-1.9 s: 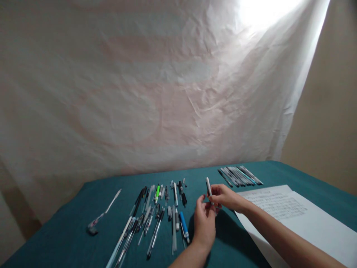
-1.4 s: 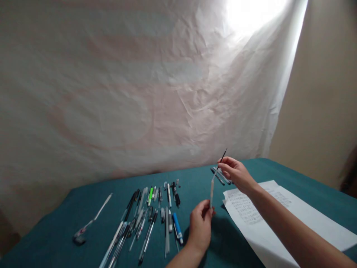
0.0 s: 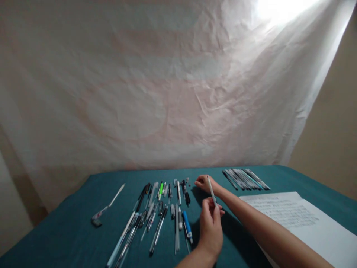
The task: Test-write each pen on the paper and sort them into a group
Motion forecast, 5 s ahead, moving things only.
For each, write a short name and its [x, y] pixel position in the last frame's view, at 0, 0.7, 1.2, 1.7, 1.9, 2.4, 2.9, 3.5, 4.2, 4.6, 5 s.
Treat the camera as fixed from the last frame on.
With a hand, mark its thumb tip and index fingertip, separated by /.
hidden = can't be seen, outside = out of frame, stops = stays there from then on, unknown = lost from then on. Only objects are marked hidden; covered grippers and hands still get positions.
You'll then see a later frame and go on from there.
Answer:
pale blue and white pen: [212, 193] [212, 194] [221, 197] [225, 198] [226, 197] [226, 198] [226, 197] [230, 201] [235, 203] [234, 202] [232, 201]
left hand: [218, 207]/[218, 203] [218, 206]/[218, 203] [225, 210]/[225, 208] [228, 212]/[229, 210] [228, 212]/[229, 210] [228, 213]/[229, 210] [228, 212]/[229, 210] [232, 212]/[233, 211] [236, 217]/[236, 214] stops
right hand: [195, 183]/[197, 186] [207, 196]/[207, 197] [232, 175]/[228, 172] [231, 174]/[227, 170] [230, 176]/[225, 171] [228, 183]/[223, 176] [227, 183]/[222, 177] [235, 186]/[227, 185] [242, 187]/[231, 185] [238, 189]/[227, 186] [234, 187]/[228, 187]

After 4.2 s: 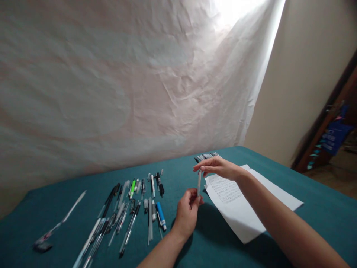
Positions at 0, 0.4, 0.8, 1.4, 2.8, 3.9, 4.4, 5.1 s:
pale blue and white pen: [199, 185] [198, 185] [197, 184] [195, 184] [244, 178] [262, 184] stops
left hand: [201, 197]/[201, 194] [200, 196]/[201, 194] [199, 196]/[200, 193] [199, 196]/[199, 193] [225, 229]/[227, 211] [228, 230]/[228, 213] unknown
right hand: [203, 170]/[195, 170] [200, 173]/[192, 172] [197, 172]/[193, 173] [196, 170]/[191, 171] [236, 182]/[234, 185] [251, 186]/[254, 190] stops

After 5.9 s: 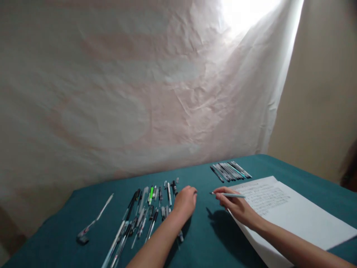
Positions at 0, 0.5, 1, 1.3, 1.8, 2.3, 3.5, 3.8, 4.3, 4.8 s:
pale blue and white pen: [229, 195] [216, 214] [215, 212] [215, 217] [212, 216] [210, 215] [201, 198] [212, 178] [216, 174] [217, 176]
small clear pen cap: [177, 180] [185, 181] [193, 181] [192, 192] [192, 194] [195, 195] [186, 189] [202, 169] [209, 168] hidden
left hand: [196, 195]/[198, 194] [181, 178]/[182, 180] [194, 184]/[192, 178] [190, 191]/[189, 188] [194, 193]/[191, 190] [196, 194]/[193, 191] [186, 190]/[182, 186] [193, 197]/[192, 194] [198, 200]/[199, 198] [186, 184]/[188, 186]
right hand: [220, 195]/[216, 195] [210, 210]/[204, 207] [212, 215]/[204, 204] [213, 219]/[201, 208] [211, 217]/[199, 209] [210, 218]/[198, 209] [206, 201]/[206, 203] [213, 180]/[215, 182] [219, 174]/[218, 175] [201, 196]/[202, 193]

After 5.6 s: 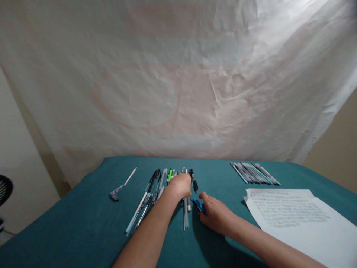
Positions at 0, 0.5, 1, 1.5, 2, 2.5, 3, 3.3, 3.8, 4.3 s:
bright blue pen barrel: [200, 206] [223, 206] [224, 206] [233, 203] [236, 195] [234, 198] [232, 202] [234, 203] [237, 198] [240, 198]
thin dark ink refill: [196, 204] [209, 208] [210, 208] [222, 201] [223, 189] [219, 189] [217, 184] [218, 184] [224, 183] [233, 183]
gray and white pen grip section: [189, 204] [189, 204] [193, 205] [205, 201] [211, 191] stops
left hand: [189, 195]/[190, 194] [195, 201]/[195, 195] [198, 207]/[197, 196] [204, 213]/[205, 202] [210, 195]/[212, 192] [218, 180]/[219, 183] [212, 170]/[213, 170] [214, 171]/[214, 171] [220, 178]/[221, 186] [213, 196]/[213, 197]
right hand: [206, 213]/[200, 202] [230, 216]/[225, 212] [221, 211]/[221, 211] [232, 209]/[231, 210] [229, 197]/[230, 200] [222, 197]/[222, 199] [217, 204]/[223, 210] [218, 205]/[224, 210] [220, 198]/[223, 203] [224, 195]/[223, 200]

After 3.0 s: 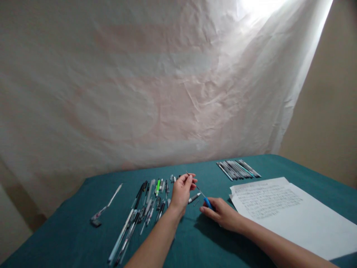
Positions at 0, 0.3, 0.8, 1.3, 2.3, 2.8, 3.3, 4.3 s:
thin dark ink refill: [199, 190] [199, 190] [206, 187] [213, 186] [204, 191] [203, 191] [203, 192] [207, 191]
left hand: [193, 176]/[195, 176] [195, 177]/[197, 177] [201, 183]/[205, 190] [199, 202]/[200, 203] [195, 179]/[194, 179] [194, 178]/[191, 177] [196, 179]/[194, 178] [196, 179]/[202, 183]
right hand: [202, 210]/[209, 215] [202, 210]/[209, 215] [204, 203]/[208, 207] [207, 200]/[208, 204] [206, 204]/[208, 215] [205, 204]/[208, 215] stops

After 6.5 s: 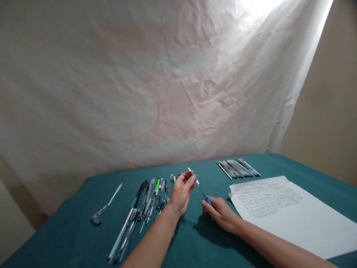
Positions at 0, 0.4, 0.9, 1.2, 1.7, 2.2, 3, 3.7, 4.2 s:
bright blue pen barrel: [210, 204] [211, 203] [211, 201] [211, 199] [211, 198] [211, 197] [208, 194] stops
gray and white pen grip section: [194, 176] [193, 177] [203, 185] [204, 186] [205, 186] [203, 185] [195, 185] [192, 186] [192, 186]
left hand: [195, 178]/[193, 173] [195, 178]/[193, 174] [205, 186]/[203, 182] [206, 188]/[204, 184] [206, 188]/[205, 182] [207, 188]/[204, 184] [200, 188]/[196, 185] [197, 187]/[192, 186] [196, 187]/[192, 187]
right hand: [203, 202]/[205, 213] [204, 201]/[205, 211] [204, 200]/[205, 210] [205, 198]/[205, 208] [206, 197]/[206, 208] [206, 196]/[207, 202] [207, 194]/[207, 196] [208, 196]/[206, 194] [207, 197]/[204, 195]

